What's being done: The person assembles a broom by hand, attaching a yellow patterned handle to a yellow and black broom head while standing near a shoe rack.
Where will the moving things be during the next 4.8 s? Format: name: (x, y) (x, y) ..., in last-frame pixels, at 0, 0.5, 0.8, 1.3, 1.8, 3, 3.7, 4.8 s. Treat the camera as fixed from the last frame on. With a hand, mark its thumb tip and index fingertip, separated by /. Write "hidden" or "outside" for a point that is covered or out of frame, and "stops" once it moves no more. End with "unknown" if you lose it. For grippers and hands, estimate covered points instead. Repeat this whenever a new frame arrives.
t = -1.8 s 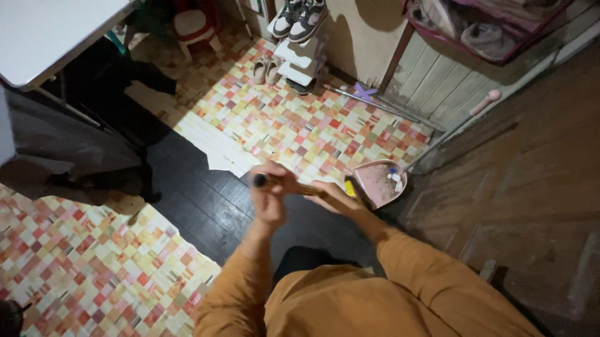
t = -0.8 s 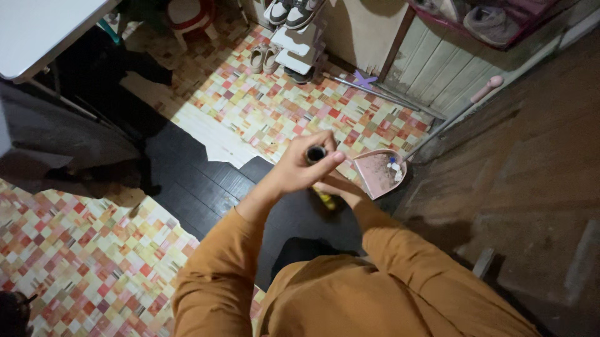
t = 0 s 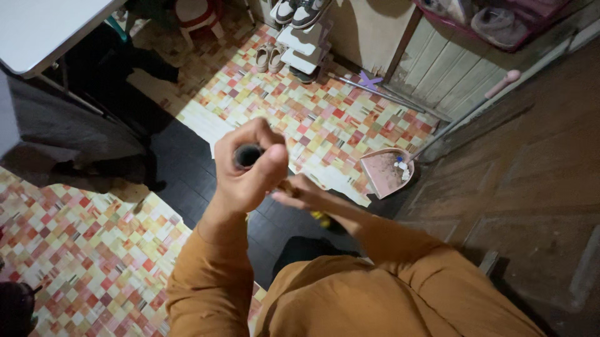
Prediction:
broom with yellow patterned handle and yellow-black head: (285, 187) (295, 200) (308, 190) (317, 179) (282, 209) (303, 171) (305, 193) (286, 198)
left hand: (278, 151)/(269, 165) (367, 188)/(359, 182) (361, 170)/(350, 167) (291, 171)/(284, 182) (352, 162)/(338, 163) (286, 137)/(279, 153) (372, 183)/(362, 181) (312, 157)/(301, 165)
right hand: (272, 194)/(265, 173) (289, 208)/(288, 188) (304, 183)/(304, 161) (310, 182)/(308, 177) (276, 213)/(267, 190) (287, 174)/(285, 171) (299, 205)/(302, 179) (272, 200)/(267, 186)

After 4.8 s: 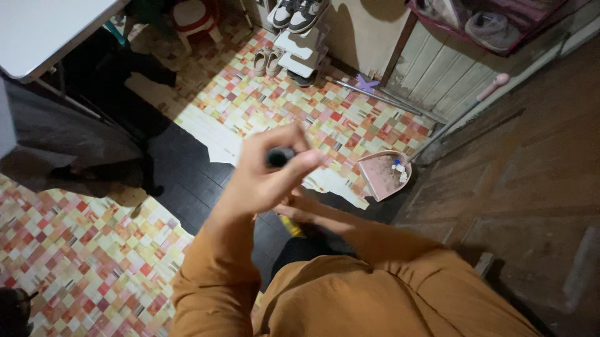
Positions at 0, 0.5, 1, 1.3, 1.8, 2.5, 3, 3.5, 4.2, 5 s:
broom with yellow patterned handle and yellow-black head: (286, 200) (299, 212) (322, 195) (331, 176) (280, 182) (260, 194) (303, 177) (322, 173) (292, 214) (324, 198)
left hand: (313, 158)/(301, 167) (370, 210)/(359, 203) (341, 183)/(326, 182) (333, 181)/(322, 186) (258, 167)/(254, 179) (301, 201)/(291, 199) (299, 185)/(289, 187) (326, 155)/(318, 163) (383, 216)/(369, 206) (324, 220)/(312, 224)
right hand: (271, 202)/(266, 188) (312, 190)/(302, 188) (298, 185)/(296, 177) (318, 177)/(318, 165) (274, 193)/(267, 184) (267, 187)/(264, 185) (297, 178)/(298, 178) (302, 170)/(302, 163) (303, 217)/(303, 212) (320, 204)/(311, 190)

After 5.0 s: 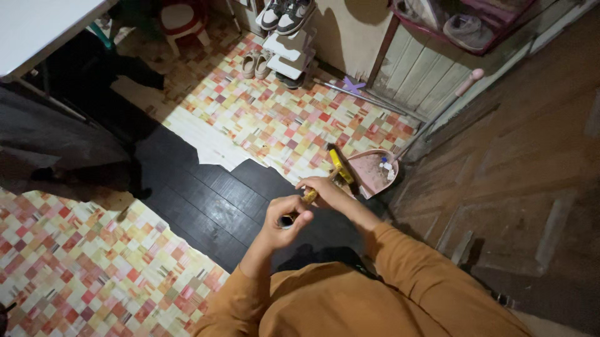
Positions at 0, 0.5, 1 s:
broom with yellow patterned handle and yellow-black head: (311, 194) (305, 198) (284, 185)
left hand: (311, 214)/(299, 219) (303, 214)/(297, 220) (335, 111)/(321, 124)
right hand: (308, 201)/(299, 188) (301, 202)/(293, 195) (270, 204)/(264, 199)

